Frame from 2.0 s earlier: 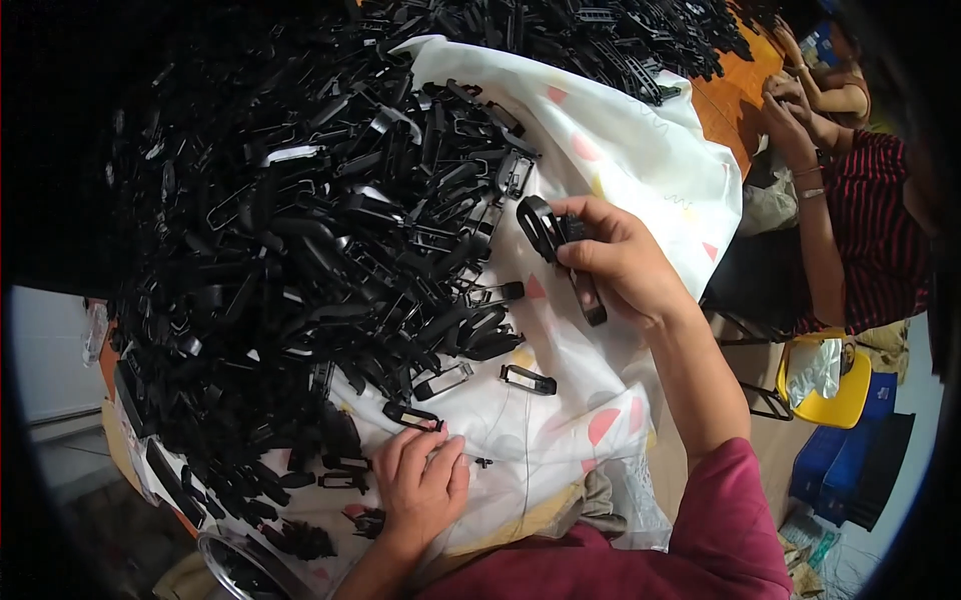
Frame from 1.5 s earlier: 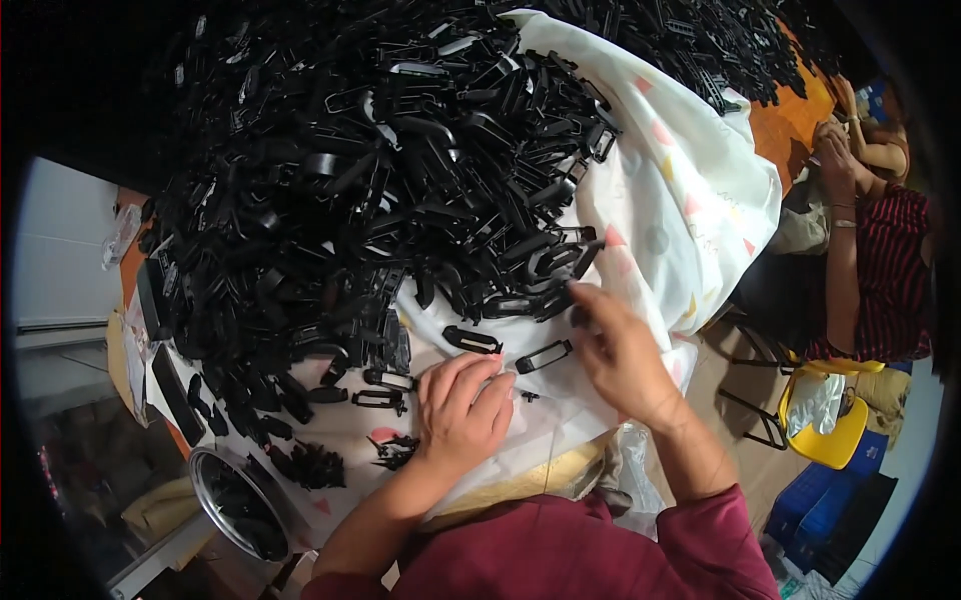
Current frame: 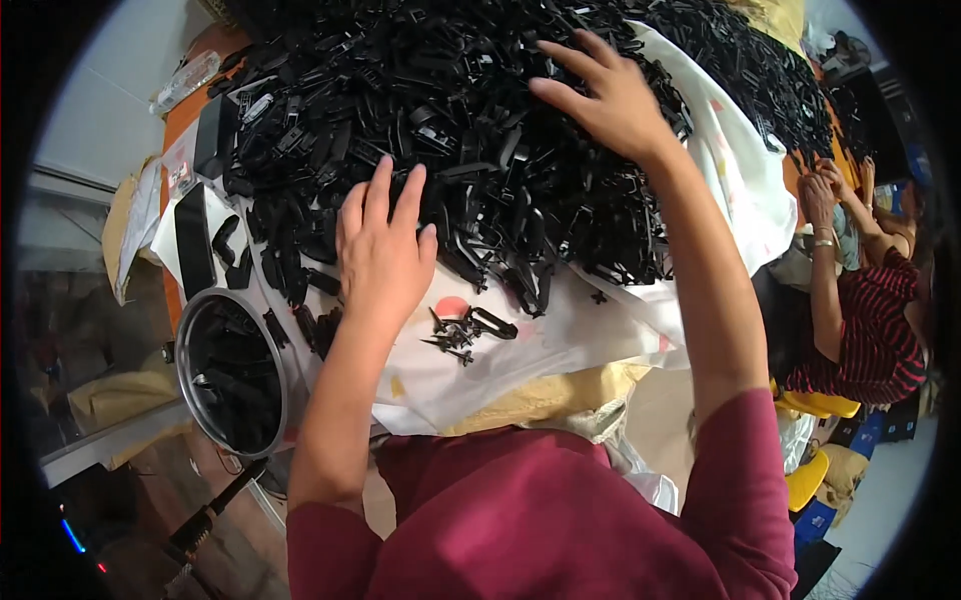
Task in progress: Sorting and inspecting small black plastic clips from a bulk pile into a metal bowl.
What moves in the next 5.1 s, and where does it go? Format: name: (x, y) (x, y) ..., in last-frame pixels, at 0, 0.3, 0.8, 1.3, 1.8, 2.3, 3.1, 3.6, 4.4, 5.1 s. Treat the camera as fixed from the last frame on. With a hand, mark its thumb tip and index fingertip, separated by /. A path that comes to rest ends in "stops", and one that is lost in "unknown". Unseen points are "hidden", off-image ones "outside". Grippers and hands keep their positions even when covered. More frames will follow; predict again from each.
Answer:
black plastic clip: hidden hidden hidden hidden hidden hidden hidden (448, 373) (483, 371) hidden
left hand: (427, 232)/(420, 179) (404, 153)/(365, 103) (415, 229)/(389, 207) (429, 295)/(397, 249) (378, 86)/(351, 65) (401, 205)/(379, 162) (401, 335)/(385, 328) (457, 395)/(432, 352) (468, 379)/(463, 338) (388, 313)/(390, 295)
right hand: (542, 97)/(553, 56) (517, 137)/(540, 107) (532, 177)/(546, 144) (541, 224)/(543, 176) (510, 175)/(515, 108) (361, 138)/(377, 122) (501, 276)/(505, 250) (479, 389)/(462, 354) (488, 388)/(488, 353) (534, 241)/(522, 218)

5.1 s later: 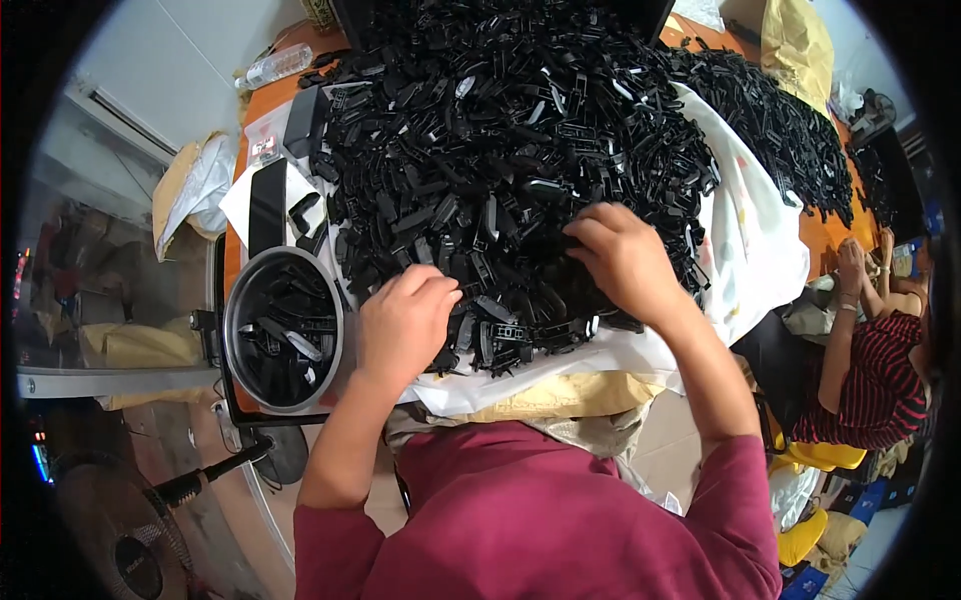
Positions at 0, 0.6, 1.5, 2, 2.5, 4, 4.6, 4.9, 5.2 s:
black plastic clip: hidden (526, 318) (529, 323) (411, 297) (420, 279) hidden hidden hidden hidden
black plastic clip: hidden hidden hidden hidden hidden (526, 303) (383, 232) hidden hidden
left hand: (450, 297)/(454, 281) (527, 341)/(507, 296) (530, 334)/(527, 299) (437, 278)/(424, 283) (445, 265)/(438, 273) (527, 311)/(525, 278) (408, 210)/(398, 217) (457, 229)/(446, 223) (446, 233)/(432, 219)
right hand: (584, 252)/(576, 232) (584, 293)/(574, 287) (554, 322)/(551, 316) (560, 294)/(565, 275) (584, 208)/(581, 187) (542, 321)/(535, 305) (539, 196)/(547, 178) (543, 214)/(551, 181) (546, 216)/(538, 205)

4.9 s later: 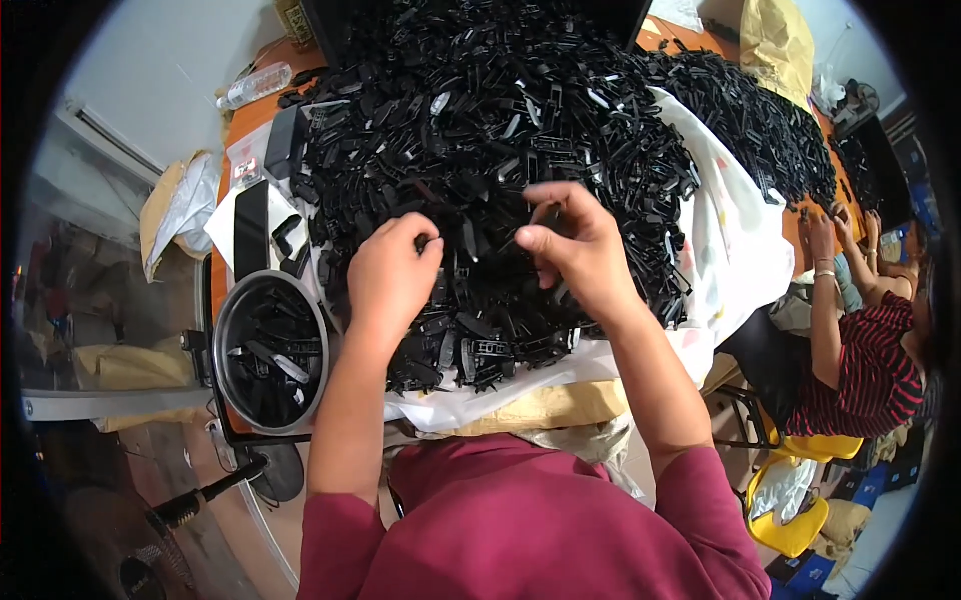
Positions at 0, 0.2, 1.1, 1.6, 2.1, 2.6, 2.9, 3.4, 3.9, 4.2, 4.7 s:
black plastic clip: (423, 242) (422, 245) (474, 302) (513, 319) (513, 321) hidden hidden hidden hidden hidden hidden
black plastic clip: hidden hidden hidden hidden hidden hidden hidden (484, 299) (496, 327) (503, 325) (509, 331)
left hand: (437, 248)/(426, 242) (426, 252)/(412, 239) (485, 319)/(465, 298) (498, 333)/(494, 307) (491, 324)/(493, 301) (279, 333)/(255, 316) (398, 287)/(379, 285) (470, 320)/(464, 283) (487, 344)/(481, 315) (499, 347)/(483, 309) (501, 352)/(493, 320)
right hand: (521, 231)/(528, 197) (523, 234)/(515, 223) (532, 292)/(524, 267) (534, 304)/(537, 311) (514, 337)/(513, 314) (543, 231)/(549, 215) (535, 220)/(538, 198) (520, 282)/(509, 274) (510, 317)/(514, 323) (531, 308)/(527, 311) (518, 323)/(523, 331)

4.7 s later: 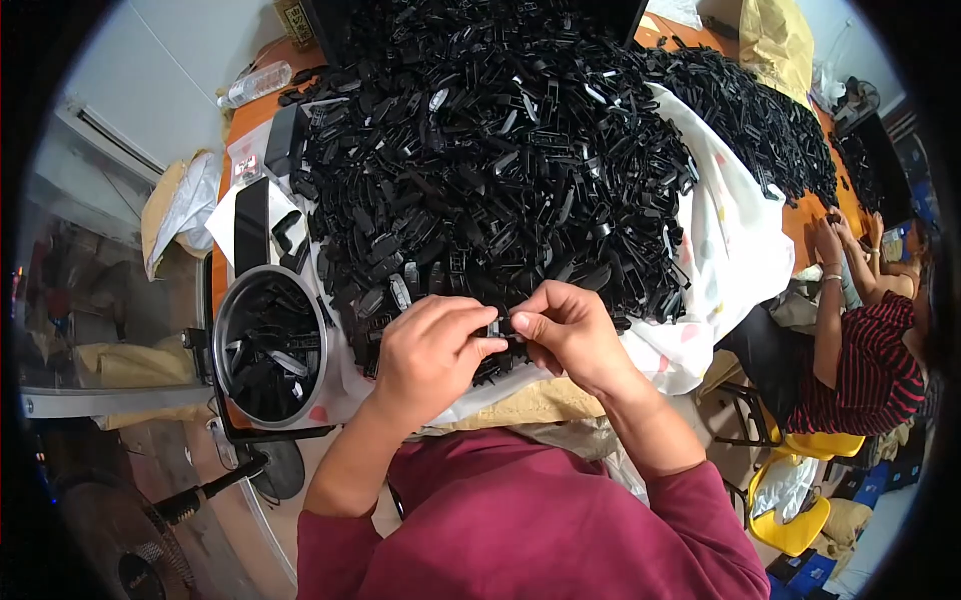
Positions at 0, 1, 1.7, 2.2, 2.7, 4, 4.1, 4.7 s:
black plastic clip: hidden hidden (494, 295) (499, 305) (507, 318) hidden hidden hidden
black plastic clip: hidden hidden hidden hidden hidden (468, 285) (468, 289) (470, 304)
left hand: (496, 347)/(487, 314) (381, 277)/(370, 272) (506, 315)/(474, 308) (494, 327)/(477, 287) (501, 336)/(487, 301) (442, 261)/(449, 250) (448, 264)/(458, 257) (492, 326)/(462, 307)
right hand: (512, 317)/(518, 325) (558, 207)/(582, 200) (520, 297)/(533, 256) (538, 319)/(525, 284) (543, 342)/(529, 309) (512, 283)/(497, 254) (511, 288)/(490, 260) (527, 282)/(522, 271)

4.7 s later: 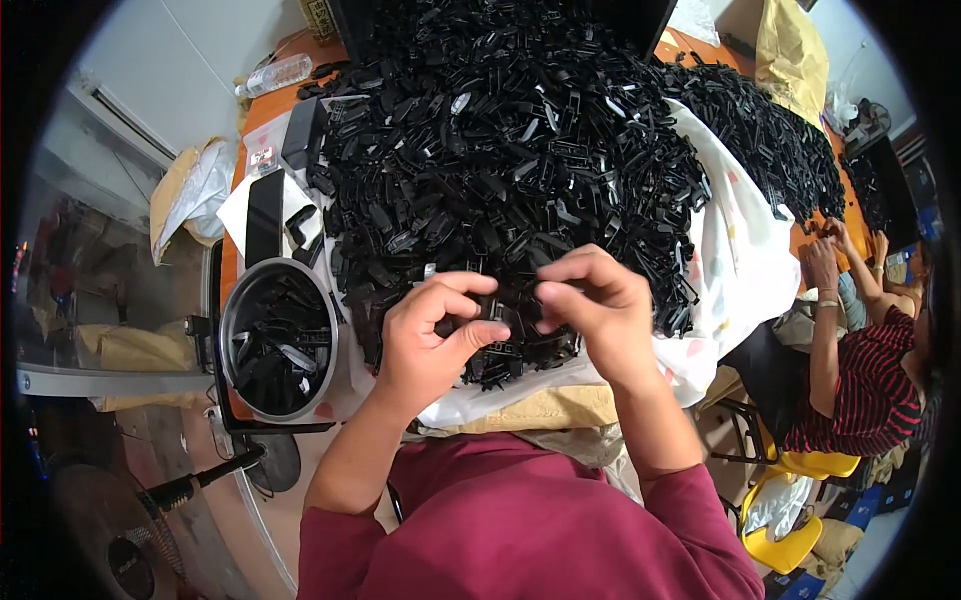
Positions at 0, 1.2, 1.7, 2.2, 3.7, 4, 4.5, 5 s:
black plastic clip: (488, 307) (511, 320) (281, 314) hidden hidden hidden hidden hidden
black plastic clip: hidden hidden hidden hidden (511, 319) (512, 330) (516, 339) (469, 313)
left hand: (508, 331)/(480, 310) (511, 335)/(505, 296) (295, 301)/(280, 302) (386, 297)/(361, 284) (503, 341)/(491, 305) (499, 340)/(494, 312) (516, 359)/(511, 324) (427, 281)/(439, 273)
right hand: (546, 289)/(541, 278) (521, 330)/(520, 301) (554, 225)/(567, 210) (554, 224)/(571, 217) (537, 336)/(532, 301) (552, 346)/(535, 319) (544, 357)/(536, 329) (516, 284)/(530, 266)

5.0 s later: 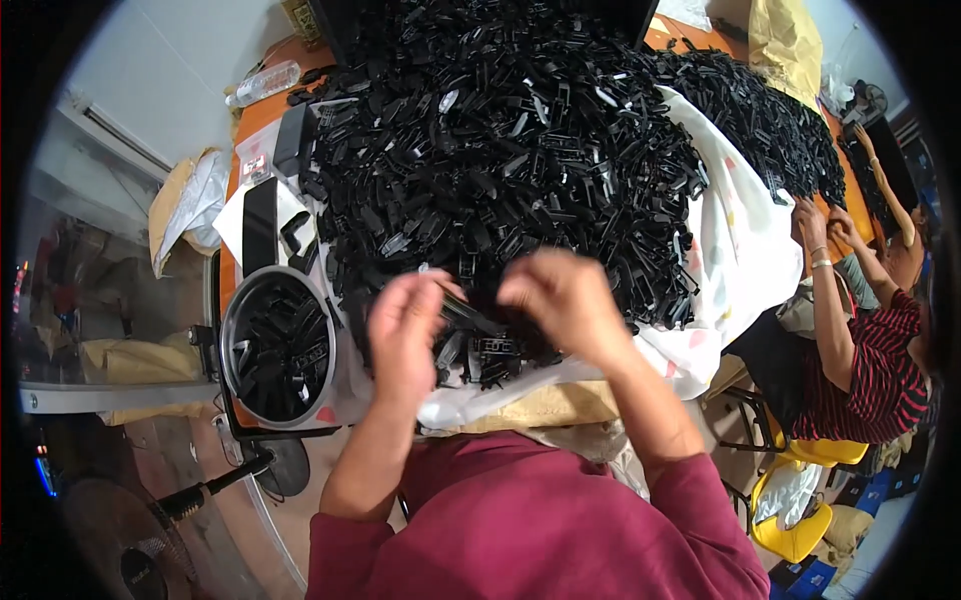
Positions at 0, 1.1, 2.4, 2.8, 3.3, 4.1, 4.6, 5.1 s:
black plastic clip: hidden hidden (491, 326) (505, 303) (496, 296) (507, 321) (474, 328) hidden
left hand: (421, 283)/(434, 274) (486, 321)/(480, 287) (483, 337)/(475, 314) (486, 316)/(484, 315) (492, 315)/(475, 298) (505, 334)/(496, 299) (447, 332)/(461, 311) (330, 308)/(303, 281)
right hand: (512, 282)/(526, 263) (535, 316)/(520, 281) (547, 223)/(561, 203) (529, 320)/(520, 284) (528, 314)/(518, 281) (537, 338)/(523, 307) (499, 333)/(499, 308) (567, 189)/(570, 160)

